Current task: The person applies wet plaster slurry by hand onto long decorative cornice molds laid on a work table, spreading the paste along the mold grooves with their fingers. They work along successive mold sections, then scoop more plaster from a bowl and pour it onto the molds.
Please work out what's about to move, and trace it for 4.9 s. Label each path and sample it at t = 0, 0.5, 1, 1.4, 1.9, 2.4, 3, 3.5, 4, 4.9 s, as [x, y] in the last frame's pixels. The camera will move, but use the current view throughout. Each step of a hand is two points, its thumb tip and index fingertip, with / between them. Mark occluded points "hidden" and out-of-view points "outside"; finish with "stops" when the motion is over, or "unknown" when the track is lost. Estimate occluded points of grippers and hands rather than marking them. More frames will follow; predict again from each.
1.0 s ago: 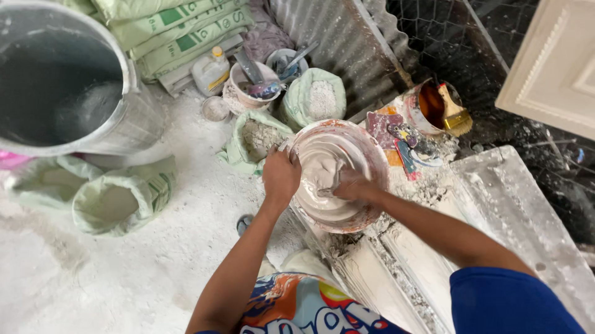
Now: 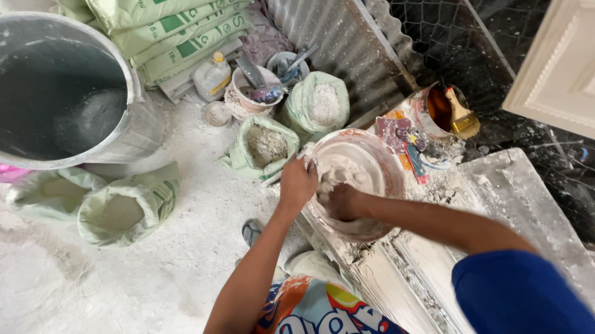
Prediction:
left hand: [312, 164]/[311, 160] [312, 170]/[311, 173] [312, 166]/[312, 162] [313, 165]/[312, 161] [311, 161]/[310, 158] [311, 165]/[310, 160] [311, 173]/[306, 168] [311, 171]/[311, 169] [308, 172]/[309, 167] [306, 170]/[309, 164]
right hand: [330, 204]/[323, 193] [351, 214]/[350, 206] [333, 200]/[337, 197] [331, 194]/[336, 195] [328, 195]/[332, 194] [331, 202]/[334, 201] [346, 199]/[345, 198] [339, 212]/[339, 210] [327, 206]/[326, 202] [329, 206]/[324, 201]

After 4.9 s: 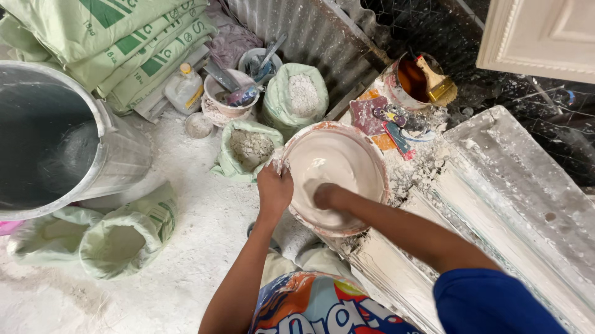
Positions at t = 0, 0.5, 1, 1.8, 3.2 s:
plaster-coated reddish plastic mixing bucket: [335, 179] [337, 179] [335, 179] [320, 173] [417, 165]
left hand: [285, 169]/[287, 162] [289, 170]/[287, 169] [287, 171]/[287, 167] [275, 160]/[264, 163] [419, 160]/[424, 150]
right hand: [321, 197]/[315, 193] [330, 200]/[321, 201] [344, 199]/[334, 194] [360, 174]/[364, 166] [426, 181]/[423, 183]

